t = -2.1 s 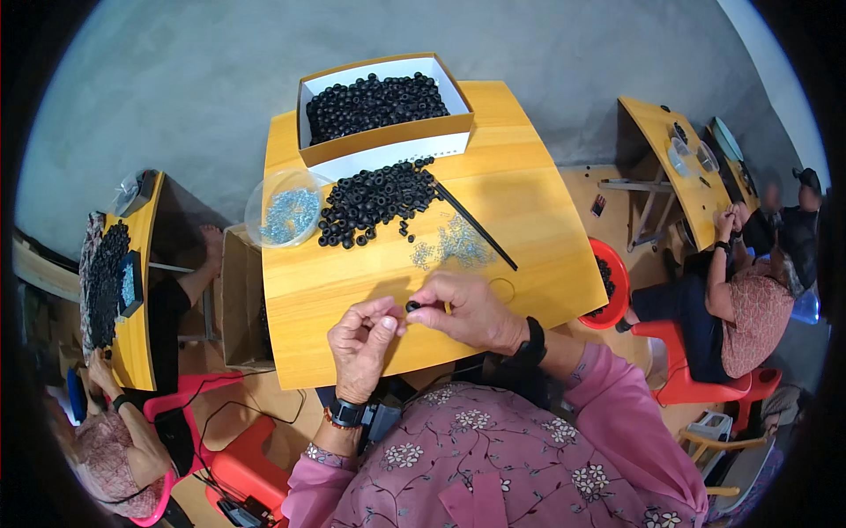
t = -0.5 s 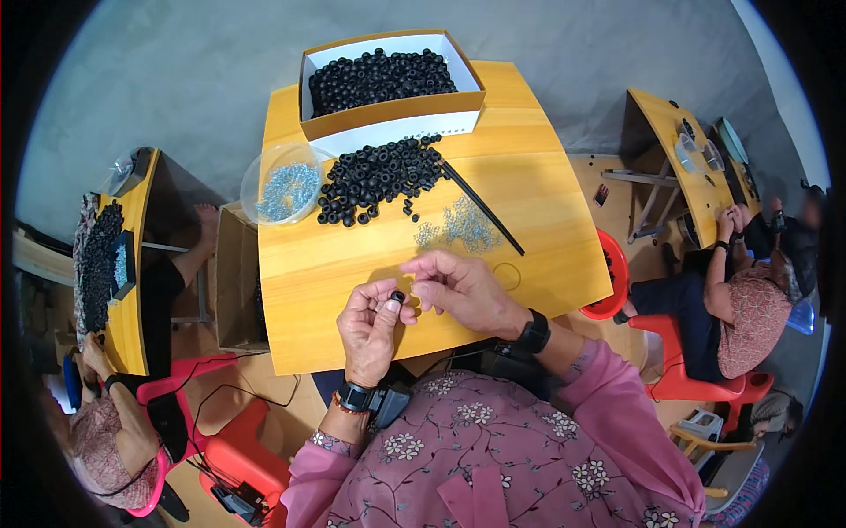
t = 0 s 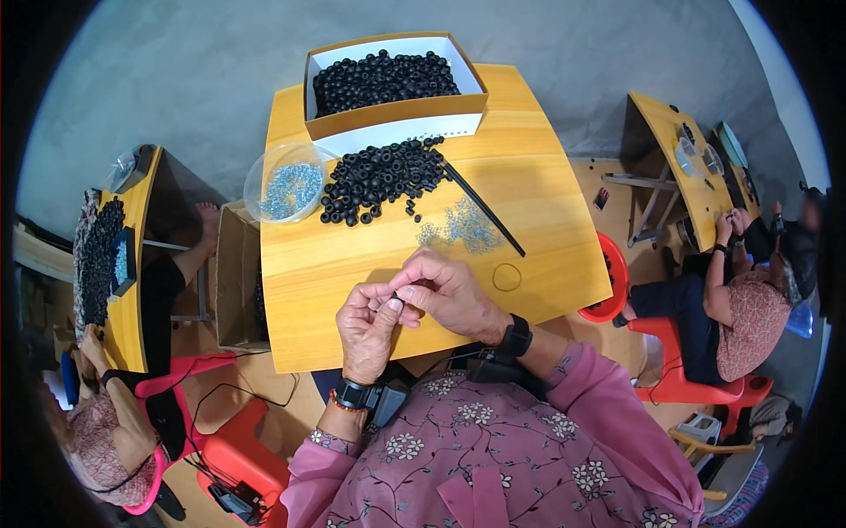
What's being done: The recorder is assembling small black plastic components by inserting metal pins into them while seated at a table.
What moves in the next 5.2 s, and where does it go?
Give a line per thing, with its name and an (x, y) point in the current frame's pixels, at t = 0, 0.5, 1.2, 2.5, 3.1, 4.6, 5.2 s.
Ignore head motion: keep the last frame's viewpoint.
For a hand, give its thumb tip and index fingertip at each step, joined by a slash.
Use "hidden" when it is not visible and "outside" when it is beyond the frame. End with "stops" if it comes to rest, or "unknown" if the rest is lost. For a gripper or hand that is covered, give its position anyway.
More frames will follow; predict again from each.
small black plastic ring component: (395, 296) (397, 296) (402, 297) (413, 397) (424, 419) (424, 417) (402, 403)
small metal pin: hidden hidden hidden (433, 396) (430, 416) hidden hidden
left hand: (395, 299)/(394, 289) (393, 298)/(392, 288) (398, 299)/(397, 291) (408, 402)/(406, 388) (420, 424)/(419, 410) (419, 418)/(414, 411) (390, 405)/(388, 399)
right hand: (403, 291)/(397, 292) (411, 297)/(402, 289) (427, 216)/(429, 213) (448, 394)/(433, 389) (447, 417)/(441, 414) (435, 428)/(423, 414) (408, 408)/(403, 403)

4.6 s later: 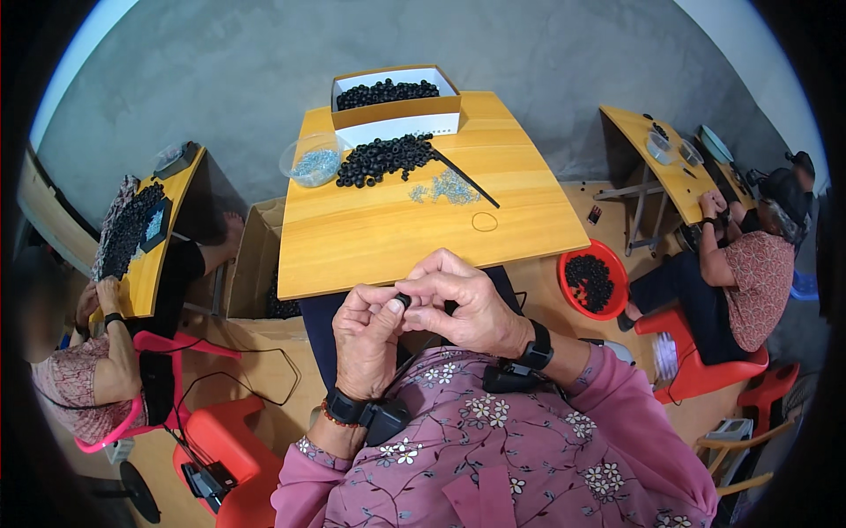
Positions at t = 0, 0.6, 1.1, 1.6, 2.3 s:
small black plastic ring component: (402, 300) (384, 296) (392, 299) (383, 291) (388, 291)
left hand: (397, 302)/(393, 295) (373, 299)/(372, 290) (379, 297)/(383, 294) (376, 292)/(377, 295) (375, 294)/(385, 300)
right hand: (412, 315)/(400, 290) (389, 305)/(384, 289) (401, 301)/(388, 284) (391, 305)/(378, 279) (392, 302)/(393, 281)

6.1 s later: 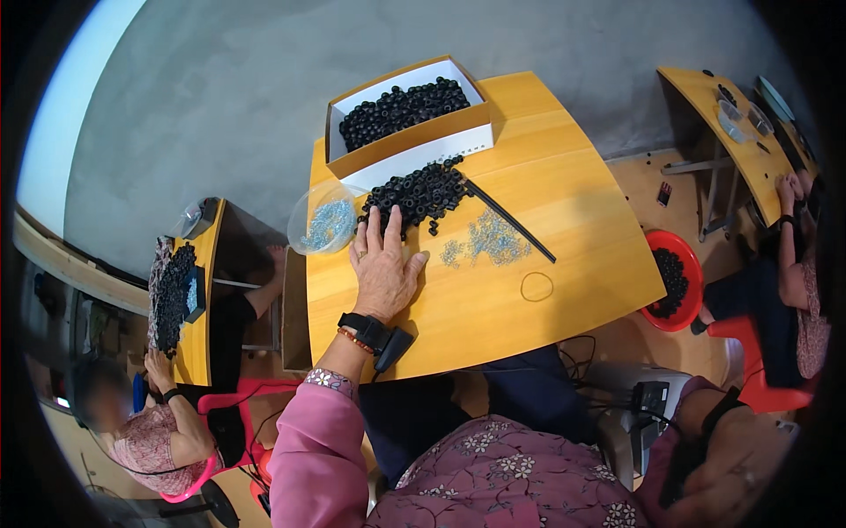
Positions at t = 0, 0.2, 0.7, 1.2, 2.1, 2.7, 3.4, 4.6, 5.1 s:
pile of black plastic components: (415, 195) (415, 195) (422, 196) (418, 199) (407, 200) (411, 211) (411, 221) (413, 228) (414, 228)
left hand: (429, 252)/(406, 205) (427, 246)/(403, 204) (433, 269)/(415, 228) (439, 295)/(414, 245) (413, 286)/(376, 240) (414, 286)/(372, 238) (426, 286)/(375, 238) (394, 276)/(352, 248) (364, 271)/(309, 241)

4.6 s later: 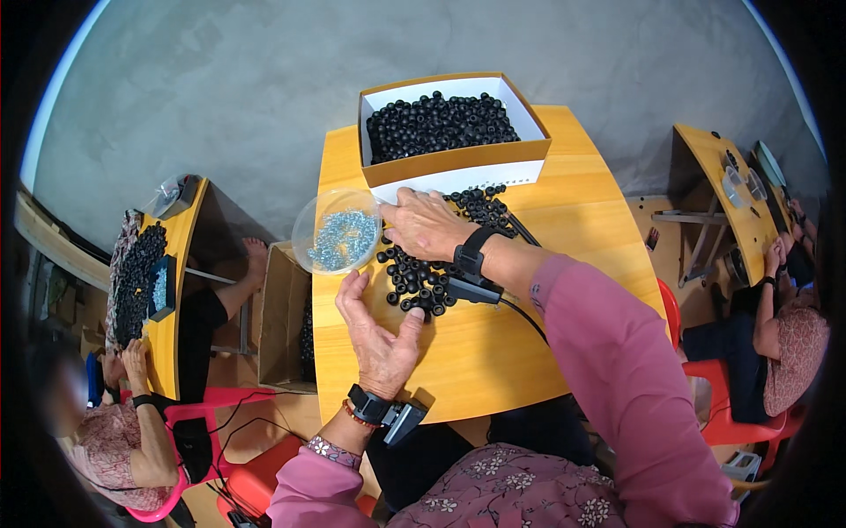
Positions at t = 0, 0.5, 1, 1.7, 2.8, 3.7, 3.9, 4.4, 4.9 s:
clear plastic bowl of metal pins: (340, 232) (338, 233) (344, 232) (354, 236) stops
small metal pin: hidden hidden hidden hidden hidden hidden hidden (510, 343) (481, 376)
left hand: (411, 312)/(365, 277) (376, 303)/(318, 265) (379, 303)/(348, 266) (369, 304)/(349, 278) (451, 350)/(449, 343) (479, 381)/(471, 371) stops
right hand: (392, 232)/(387, 213) (390, 240)/(390, 226) (409, 251)/(400, 237) (461, 251)/(457, 246) (486, 365)/(487, 364) (521, 313)/(515, 307) (520, 310)/(517, 306) (521, 339)/(513, 337) (490, 375)/(485, 374)

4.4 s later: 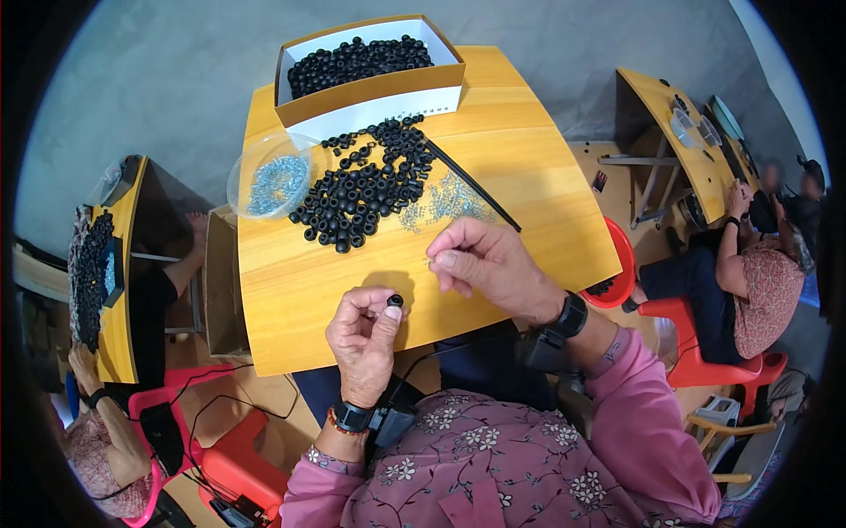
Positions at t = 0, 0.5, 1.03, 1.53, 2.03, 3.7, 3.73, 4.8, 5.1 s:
small metal pin: (430, 261) (404, 302) (397, 302) hidden hidden hidden hidden hidden hidden
right hand: (440, 256)/(432, 255) (413, 300)/(408, 300) (420, 304)/(405, 293) (408, 308)/(390, 293) (406, 308)/(389, 296) (401, 293)/(391, 284) stops

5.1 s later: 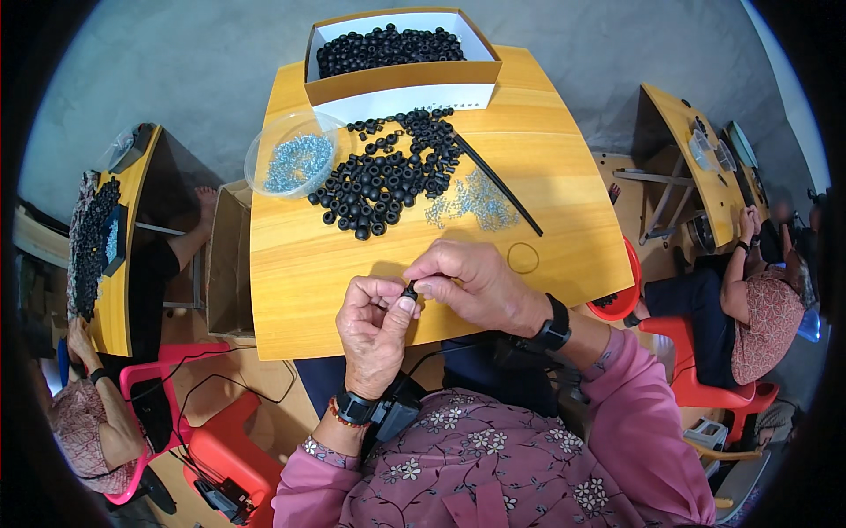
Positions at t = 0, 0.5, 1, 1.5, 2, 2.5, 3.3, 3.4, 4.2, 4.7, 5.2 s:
small black plastic ring component: (410, 293) (406, 290) (407, 293) (410, 294) (401, 298) (401, 294) (405, 288) (403, 290) (389, 283) hidden hidden
left hand: (410, 297)/(395, 291) (409, 294)/(401, 285) (412, 296)/(409, 289) (409, 294)/(407, 288) (399, 295)/(394, 288) (395, 292)/(394, 287) (400, 294)/(407, 289) (398, 293)/(404, 290) (378, 285)/(386, 282) (226, 273)/(193, 267) (234, 271)/(214, 254)
right hand: (422, 286)/(414, 278) (419, 289)/(410, 284) (419, 292)/(410, 286) (421, 300)/(405, 287) (413, 308)/(393, 285) (412, 316)/(397, 283) (416, 307)/(409, 275) (413, 311)/(403, 275) (413, 312)/(408, 281) (459, 200)/(456, 190) (412, 211)/(414, 200)

